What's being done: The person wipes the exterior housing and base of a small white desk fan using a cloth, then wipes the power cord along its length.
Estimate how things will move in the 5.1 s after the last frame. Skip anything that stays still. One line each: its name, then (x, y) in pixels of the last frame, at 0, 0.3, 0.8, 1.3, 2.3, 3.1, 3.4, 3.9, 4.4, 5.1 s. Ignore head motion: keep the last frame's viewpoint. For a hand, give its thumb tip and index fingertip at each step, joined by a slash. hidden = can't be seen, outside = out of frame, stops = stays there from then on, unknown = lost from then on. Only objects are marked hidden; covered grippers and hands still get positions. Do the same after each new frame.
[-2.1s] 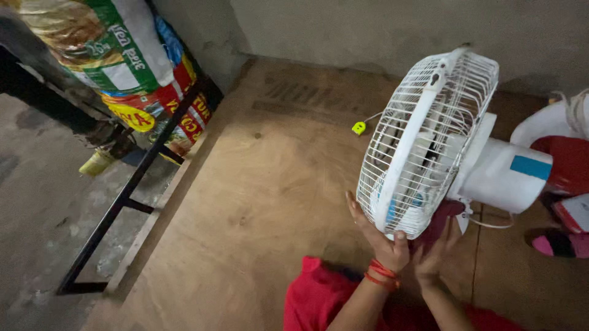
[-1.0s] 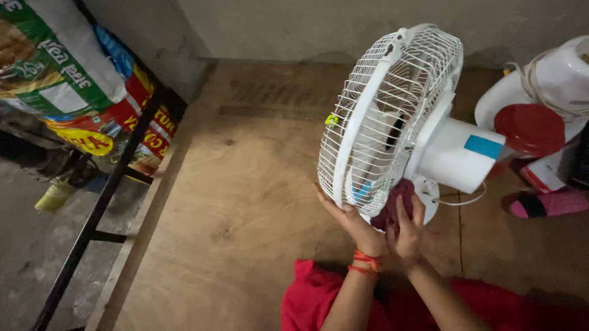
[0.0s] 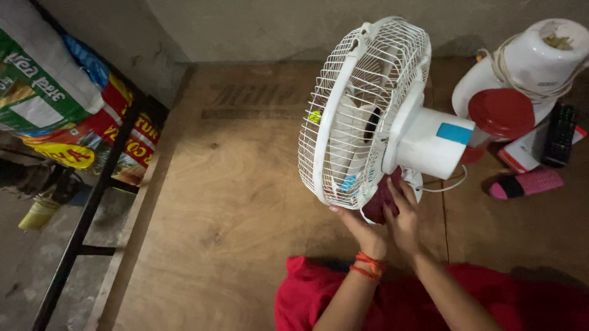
small white desk fan: (377, 127) (375, 125) (361, 136) (360, 141) (369, 146) (380, 138) (381, 135) (377, 137) (376, 140) (368, 142)
maroon cloth: (382, 198) (388, 190) (434, 121) (417, 112) (452, 45) (426, 59) (459, 68) (457, 86) (447, 87) (471, 76)
left hand: (331, 208)/(345, 182) (363, 214)/(338, 201) (419, 229)/(367, 201) (406, 127)/(338, 88) (425, 115)/(352, 85) (418, 115)/(399, 73) (427, 127)/(403, 76) (430, 132)/(427, 73) (432, 134)/(425, 75) (427, 133)/(431, 86)
right hand: (386, 206)/(390, 179) (391, 206)/(391, 182) (442, 124)/(440, 87) (430, 96)/(432, 85) (442, 78)/(469, 15) (416, 99)/(433, 49) (441, 104)/(468, 57) (449, 114)/(473, 71) (449, 116)/(453, 85) (474, 100)/(487, 73)

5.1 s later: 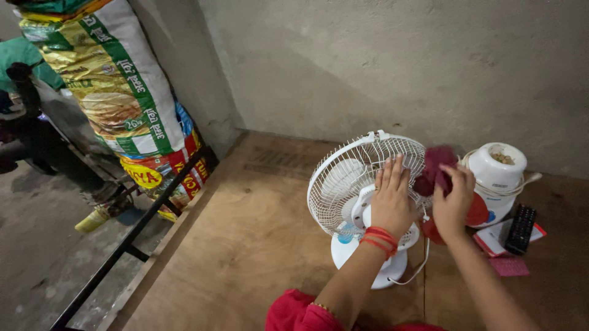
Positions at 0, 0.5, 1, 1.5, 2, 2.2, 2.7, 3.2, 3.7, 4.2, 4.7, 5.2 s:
small white desk fan: (366, 198) (365, 195) (374, 193) (377, 194) (376, 193) (376, 192) (373, 197) (378, 195) (397, 201) stops
maroon cloth: (435, 169) (432, 164) (425, 219) (433, 236) (434, 241) (431, 232) (428, 208) (439, 215) (461, 241) (445, 191) (436, 212) (429, 235)
left hand: (405, 198)/(407, 169) (406, 199)/(406, 173) (405, 196)/(409, 176) (399, 196)/(402, 174) (396, 197)/(401, 179) (395, 196)/(398, 178) (403, 218)/(351, 212) (397, 222)/(349, 204) (385, 218)/(357, 191) (405, 233)/(391, 215) (399, 234)/(388, 219) (399, 234)/(388, 219)
right hand: (439, 184)/(444, 169) (437, 183)/(440, 159) (418, 225)/(417, 217) (437, 234)/(433, 225) (446, 247)/(448, 225) (440, 229)/(439, 215) (433, 196)/(435, 171) (442, 196)/(441, 180) (472, 229)/(477, 204) (446, 216)/(447, 193) (434, 234)/(423, 216) (421, 258)/(418, 242)

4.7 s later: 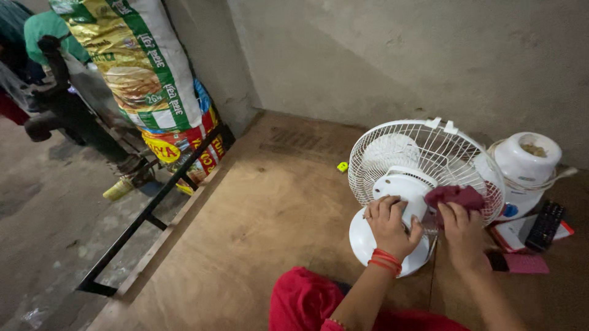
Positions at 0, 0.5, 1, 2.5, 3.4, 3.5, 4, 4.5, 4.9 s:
maroon cloth: (455, 200) (445, 223) (437, 186) (469, 203) (432, 243) (432, 244) (483, 250) (437, 255) (430, 253)
left hand: (415, 219)/(405, 203) (415, 218)/(405, 203) (416, 220)/(405, 203) (418, 222)/(408, 206) (411, 262)/(372, 240) (407, 262)/(372, 241) (405, 245)/(386, 223) (413, 245)/(376, 223) (411, 237)/(356, 213)
right hand: (451, 221)/(441, 203) (435, 244)/(433, 228) (428, 210)/(425, 192) (458, 222)/(456, 209) (406, 254)/(413, 234) (410, 260)/(409, 238) (480, 261)/(501, 252) (429, 254)/(436, 247) (425, 251)/(425, 242)

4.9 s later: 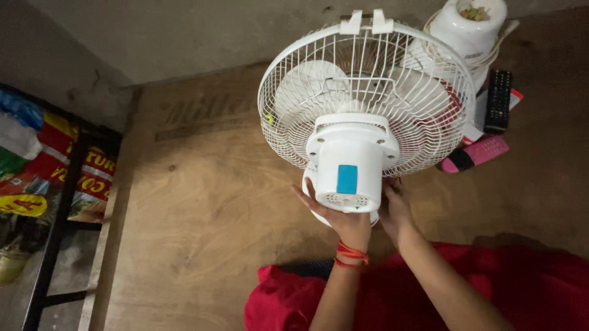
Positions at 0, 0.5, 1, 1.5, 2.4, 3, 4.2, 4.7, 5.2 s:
small white desk fan: (357, 121) (360, 124) (371, 131) (372, 131) (364, 143) (363, 145) (359, 132) (363, 138) (364, 139)
maroon cloth: (390, 184) (409, 180) (465, 152) (449, 149) (472, 94) (379, 107) (325, 107) (349, 109) (368, 115)
left hand: (369, 192)/(294, 189) (383, 200)/(354, 193) (390, 159)/(356, 111) (393, 161)/(360, 105) (391, 165)/(359, 107) (377, 161)/(329, 130) (380, 166)/(333, 143) (369, 163)/(327, 139) (366, 161)/(328, 136)
right hand: (384, 184)/(381, 173) (427, 179)/(422, 167) (477, 158)/(490, 137) (444, 160)/(456, 142) (458, 117)/(491, 81) (394, 139)/(383, 109) (330, 140)/(326, 126) (354, 130)/(357, 127) (371, 133)/(376, 121)

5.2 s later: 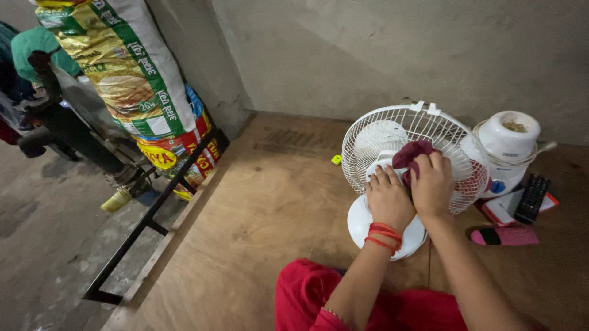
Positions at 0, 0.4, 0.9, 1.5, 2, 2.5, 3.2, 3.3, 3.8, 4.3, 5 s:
small white desk fan: (407, 173) (405, 174) (407, 173) (405, 174) (406, 171) (404, 168) (407, 169) (407, 170) (408, 170) (407, 169) (406, 161)
maroon cloth: (412, 156) (404, 150) (394, 147) (401, 151) (397, 160) (397, 162) (398, 161) (391, 160) (404, 163) (430, 193) (435, 164)
left hand: (404, 188)/(384, 165) (413, 191)/(384, 167) (419, 196)/(402, 181) (409, 195)/(390, 168) (416, 212)/(390, 181) (412, 213)/(390, 181) (415, 214)/(391, 183) (414, 212)/(390, 183) (412, 212)/(390, 182) (407, 225)/(394, 183) (417, 212)/(407, 180)
right hand: (412, 169)/(416, 161) (400, 172)/(400, 163) (380, 169)/(380, 162) (396, 169)/(401, 163) (404, 187)/(393, 164) (402, 184)/(399, 161) (405, 186)/(397, 162) (398, 185)/(390, 164) (408, 184)/(405, 165) (422, 200)/(437, 188) (430, 167)/(443, 165)

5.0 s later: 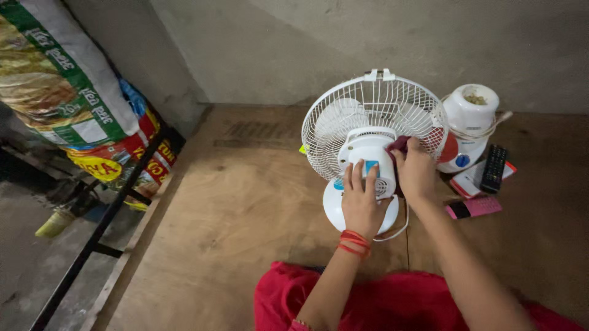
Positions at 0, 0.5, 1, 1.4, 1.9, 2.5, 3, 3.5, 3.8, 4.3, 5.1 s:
small white desk fan: (373, 147) (369, 142) (364, 143) (361, 143) (363, 142) (365, 143) (360, 142) (360, 142) (360, 140) stops
maroon cloth: (400, 146) (398, 182) (402, 162) (387, 130) (348, 137) (352, 155) (343, 154) (361, 148) (355, 152) (352, 156) (343, 156)
left hand: (389, 199)/(375, 167) (384, 196)/(373, 165) (383, 197)/(372, 165) (382, 197)/(361, 167) (377, 195)/(347, 172) (370, 194)/(355, 178) (349, 186)/(316, 167) (351, 185)/(338, 155) (347, 171)/(343, 150) (341, 177)/(342, 155) (343, 170)/(339, 152)
right hand: (396, 150)/(408, 147) (395, 177)/(391, 176) (399, 166)/(403, 164) (386, 142)/(391, 131) (365, 153)/(347, 139) (347, 174)/(340, 173) (339, 177)/(332, 166) (345, 180)/(343, 170) (365, 177)/(362, 157) (364, 183)/(362, 167) (363, 181)/(362, 166)

